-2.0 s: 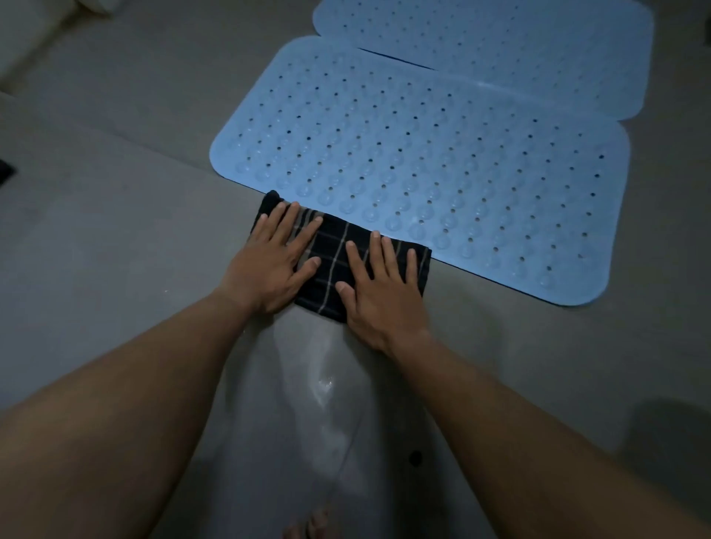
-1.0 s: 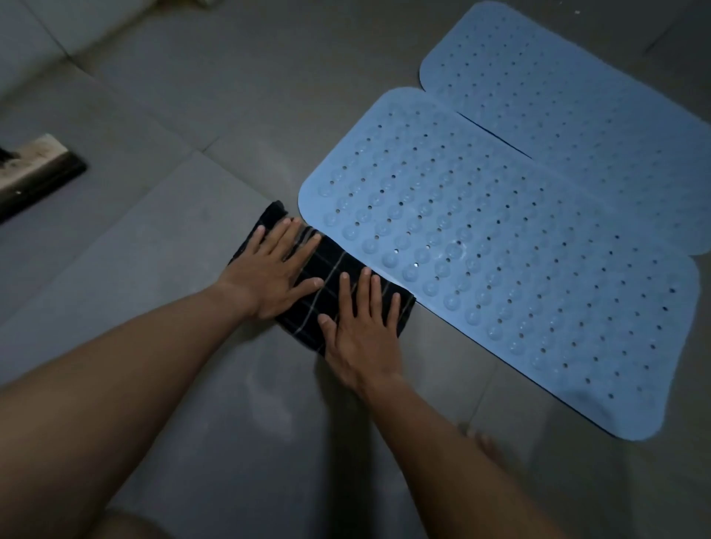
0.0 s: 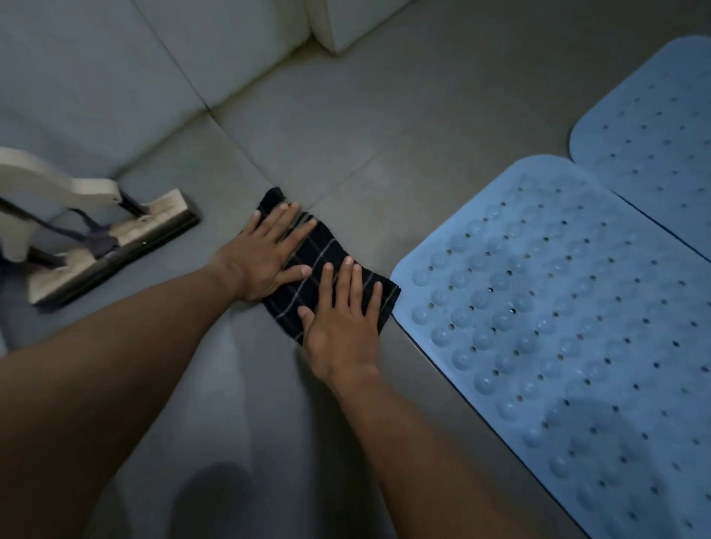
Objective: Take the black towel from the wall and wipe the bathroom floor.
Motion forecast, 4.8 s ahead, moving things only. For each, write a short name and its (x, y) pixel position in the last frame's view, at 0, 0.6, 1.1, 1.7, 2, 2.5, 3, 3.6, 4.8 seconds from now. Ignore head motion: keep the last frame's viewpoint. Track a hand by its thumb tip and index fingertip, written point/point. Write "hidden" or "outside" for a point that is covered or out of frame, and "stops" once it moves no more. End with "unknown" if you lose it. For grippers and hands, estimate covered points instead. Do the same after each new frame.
black plaid towel: (314, 269) (310, 246) (321, 205) (345, 191) (362, 184) (412, 152) (421, 150) (458, 117) (535, 62)
left hand: (309, 267)/(309, 217) (306, 241)/(308, 199) (322, 202)/(327, 157) (348, 190)/(352, 147) (364, 180)/(369, 138) (413, 150)/(411, 110) (417, 145)/(415, 106) (460, 109)/(460, 76) (541, 53)/(538, 21)
right hand: (307, 301)/(332, 260) (303, 274)/(332, 237) (328, 224)/(355, 200) (359, 215)/(390, 188) (374, 195)/(408, 176) (428, 160)/(458, 139) (432, 155)/(464, 135) (471, 123)/(502, 107) (549, 64)/(584, 50)

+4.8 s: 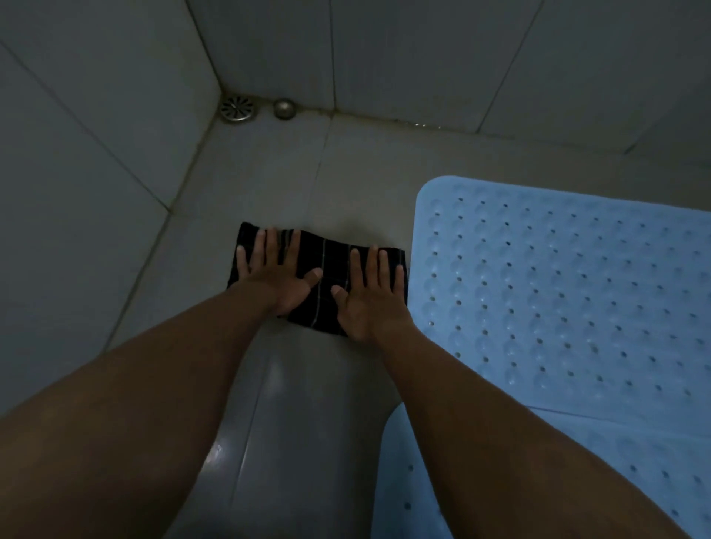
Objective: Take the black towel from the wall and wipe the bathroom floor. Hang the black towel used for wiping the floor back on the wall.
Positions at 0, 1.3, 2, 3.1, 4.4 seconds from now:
black plaid towel: (322, 280) (340, 181) (347, 160) outside hidden
left hand: (322, 270)/(296, 232) (339, 171)/(318, 143) (314, 126)/(301, 120) unknown
right hand: (338, 285)/(358, 249) (357, 179)/(373, 153) (392, 135)/(400, 130) unknown

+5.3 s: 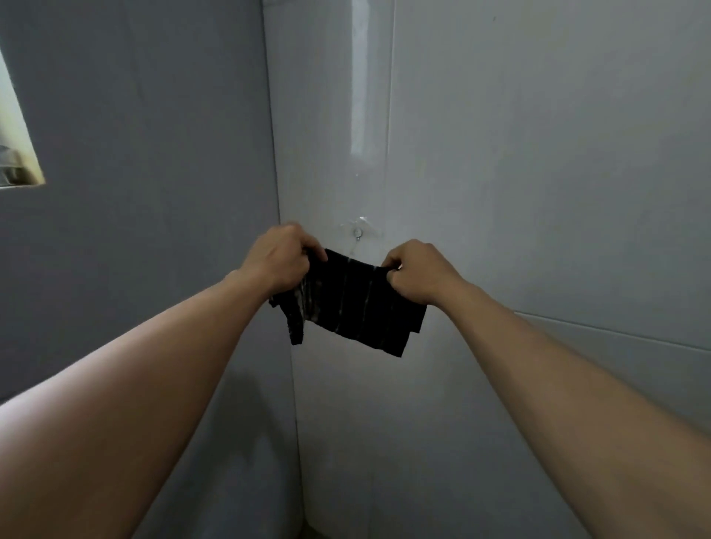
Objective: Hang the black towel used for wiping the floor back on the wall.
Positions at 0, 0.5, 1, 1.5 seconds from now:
black plaid towel: (349, 298) (349, 267) (355, 253) (356, 267)
left hand: (295, 253)/(325, 258) (319, 239)/(340, 235) (333, 237)/(347, 227) (332, 265)/(345, 244)
right hand: (398, 274)/(380, 275) (385, 249)/(361, 246) (376, 243)/(367, 230) (375, 261)/(364, 240)

